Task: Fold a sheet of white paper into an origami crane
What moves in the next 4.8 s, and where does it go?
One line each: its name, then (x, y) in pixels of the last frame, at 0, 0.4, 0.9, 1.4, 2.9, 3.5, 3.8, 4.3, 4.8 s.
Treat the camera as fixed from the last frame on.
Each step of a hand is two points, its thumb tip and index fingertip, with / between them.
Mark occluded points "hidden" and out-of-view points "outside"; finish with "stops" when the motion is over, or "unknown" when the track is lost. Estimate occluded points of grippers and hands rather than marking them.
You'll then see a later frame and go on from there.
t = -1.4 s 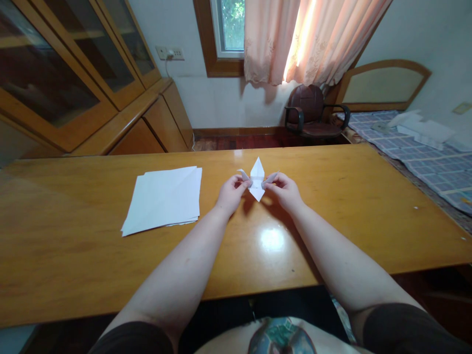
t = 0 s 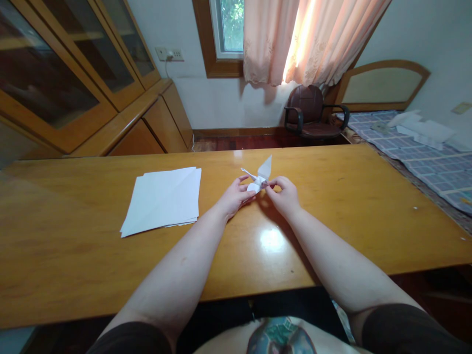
white origami crane: (260, 180) (258, 181) (257, 182) (257, 187) (258, 186) (258, 186) (258, 186) (260, 185) (258, 194)
left hand: (257, 193)/(250, 178) (250, 186)/(247, 176) (248, 185)/(248, 173) (246, 191)/(248, 183) (250, 193)/(251, 194) (251, 195)/(251, 193) (248, 188)/(245, 182) (256, 194)/(253, 185) (251, 197)/(257, 182)
right hand: (267, 186)/(267, 189) (264, 186)/(268, 192) (262, 187)/(268, 194) (260, 191)/(267, 197) (260, 190)/(267, 196) (260, 191)/(265, 197) (259, 189)/(268, 196) (271, 177)/(271, 180) (264, 185)/(264, 183)

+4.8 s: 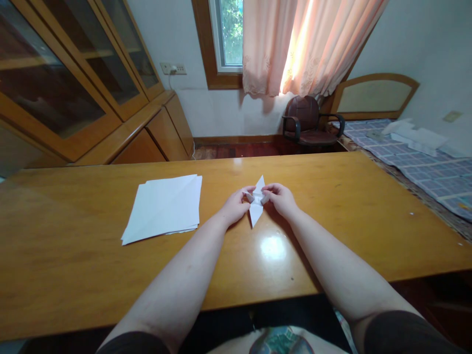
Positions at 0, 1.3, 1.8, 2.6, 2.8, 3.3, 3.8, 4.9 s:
left hand: (251, 204)/(256, 189) (258, 208)/(259, 199) (249, 188)/(258, 191) (245, 185)/(260, 190) (246, 186)/(260, 190) (259, 202)/(261, 192) stops
right hand: (263, 191)/(263, 190) (261, 198)/(260, 198) (260, 199)/(259, 194) (264, 194)/(261, 191) (264, 194)/(261, 189) (267, 189)/(265, 185) (264, 191)/(262, 189) (269, 184)/(269, 188)

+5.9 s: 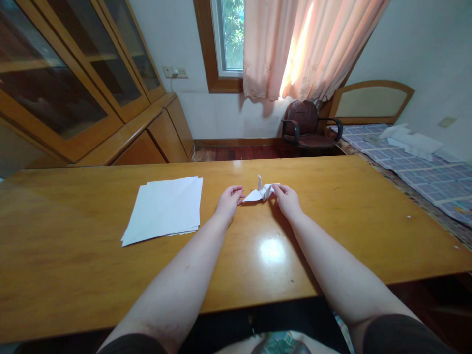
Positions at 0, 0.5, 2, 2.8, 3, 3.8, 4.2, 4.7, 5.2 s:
white origami crane: (260, 194) (259, 196) (294, 165) (326, 171) (327, 170) (333, 170) stops
left hand: (242, 191)/(243, 189) (252, 200)/(251, 192) (245, 193)/(243, 188) (245, 195)/(244, 190) (245, 195)/(244, 190) (245, 195)/(245, 190) (247, 197)/(250, 196) (222, 186)/(222, 181) (164, 202)/(128, 197)
right hand: (274, 185)/(271, 189) (262, 198)/(265, 195) (302, 169)/(303, 175) (333, 171)/(335, 174) (333, 172)/(335, 175) (340, 163)/(346, 160) (260, 201)/(259, 199) (265, 201)/(263, 199) (265, 200)/(264, 200)

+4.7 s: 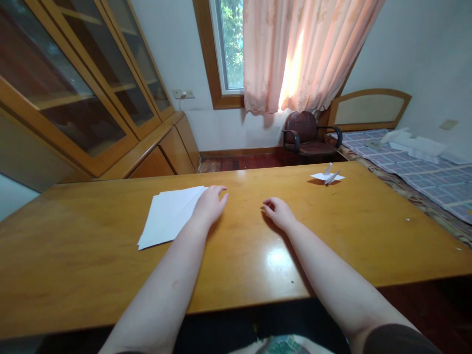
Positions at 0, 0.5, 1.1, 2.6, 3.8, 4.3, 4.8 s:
square white paper sheet: hidden (179, 212) (175, 212) (240, 208) (254, 215) (254, 212) (252, 199)
square white paper sheet: hidden hidden hidden (236, 205) (171, 210) stops
left hand: (226, 194)/(226, 189) (174, 210)/(144, 206) (160, 214)/(147, 207) (211, 196)/(214, 199) (224, 208)/(212, 190) (261, 240)/(257, 212) (237, 205)/(240, 206)
right hand: (266, 207)/(264, 206) (266, 206)/(265, 206) (267, 206)/(267, 208) (269, 200)/(269, 197) (274, 199)/(276, 189) (279, 199)/(274, 198) (275, 201)/(272, 206)

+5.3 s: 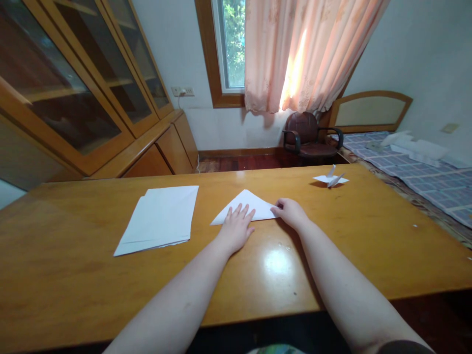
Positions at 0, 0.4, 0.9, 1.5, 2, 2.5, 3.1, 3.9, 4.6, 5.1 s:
square white paper sheet: (246, 207) (247, 207) (248, 208) (241, 204) (241, 204) (241, 204) (240, 204) (246, 202) (247, 201) (250, 197)
right hand: (273, 208)/(276, 210) (276, 211)/(280, 213) (288, 215)/(291, 209) (251, 227)/(251, 210) (283, 213)/(283, 213) (260, 221)/(256, 210) (260, 219)/(256, 210) (268, 214)/(266, 206) (267, 215)/(266, 208) (268, 208)/(270, 195)

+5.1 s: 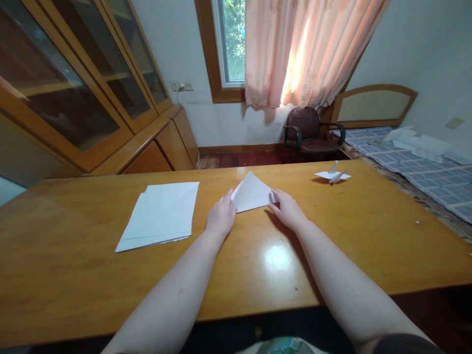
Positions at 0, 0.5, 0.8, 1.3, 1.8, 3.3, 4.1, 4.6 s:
square white paper sheet: (251, 194) (252, 199) (253, 199) (252, 201) (253, 203) (262, 214) (267, 211) (267, 211)
left hand: (234, 209)/(232, 190) (253, 229)/(254, 215) (250, 224)/(247, 206) (259, 242)/(259, 217) (253, 227)/(256, 213) (264, 238)/(262, 213) (262, 233)/(257, 209) unknown
right hand: (269, 204)/(270, 191) (273, 208)/(264, 207) (279, 213)/(272, 207) (269, 214)/(269, 207) (267, 211)/(272, 214) (275, 210)/(280, 216) (280, 207)/(284, 211) (280, 206)/(283, 211)

